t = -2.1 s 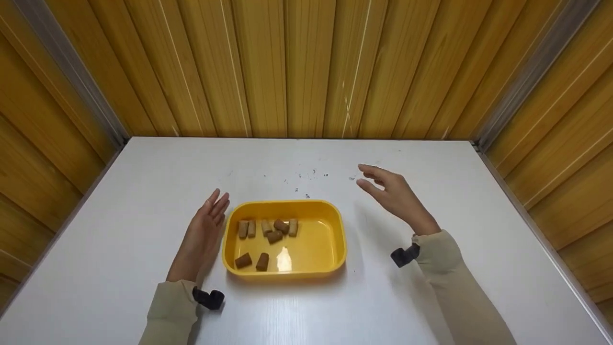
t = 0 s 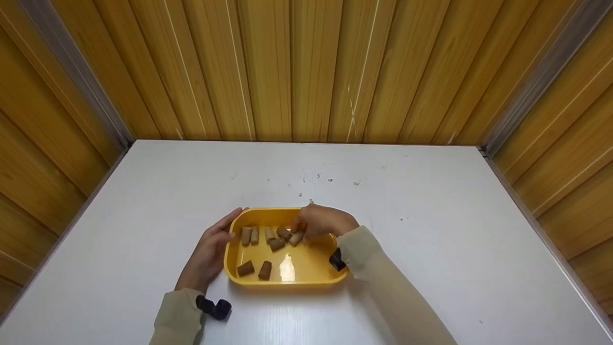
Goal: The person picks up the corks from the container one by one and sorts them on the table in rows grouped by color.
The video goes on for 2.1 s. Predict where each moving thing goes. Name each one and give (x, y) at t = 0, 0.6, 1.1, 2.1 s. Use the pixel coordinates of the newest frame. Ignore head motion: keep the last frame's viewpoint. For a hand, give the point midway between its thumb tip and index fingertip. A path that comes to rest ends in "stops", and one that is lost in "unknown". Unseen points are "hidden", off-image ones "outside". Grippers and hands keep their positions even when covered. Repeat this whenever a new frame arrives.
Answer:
light tan cork: (296, 239) (297, 240) (302, 228) (338, 205)
right hand: (305, 242) (302, 243) (309, 232) (346, 205)

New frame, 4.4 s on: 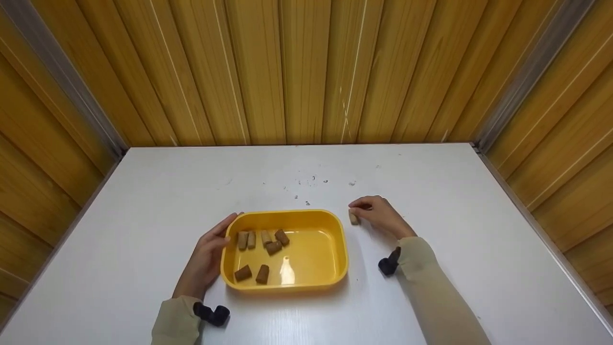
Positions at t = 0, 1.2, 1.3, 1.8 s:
right hand: (355, 212) (356, 204) (355, 203) (340, 197)

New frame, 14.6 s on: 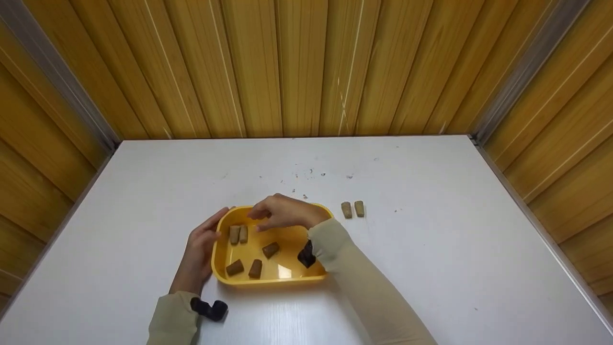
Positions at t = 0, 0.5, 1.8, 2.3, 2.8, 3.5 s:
light tan cork: (243, 234) (243, 234) (245, 238) (247, 241) (253, 241) (261, 232)
right hand: (257, 227) (249, 236) (248, 248) (251, 248) (257, 244) (265, 235)

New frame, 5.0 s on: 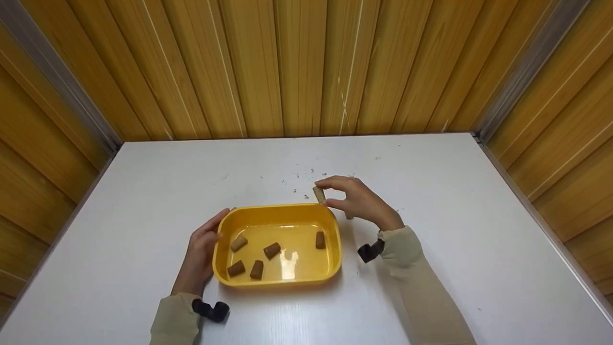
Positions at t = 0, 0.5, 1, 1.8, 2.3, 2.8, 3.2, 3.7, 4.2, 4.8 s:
light tan cork: (319, 195) (345, 195) (363, 198) (375, 205) (376, 207) (375, 208) (376, 208) (370, 208) stops
right hand: (324, 198) (351, 199) (368, 202) (382, 206) (383, 209) (382, 210) (382, 210) (382, 209) (382, 208) (367, 194)

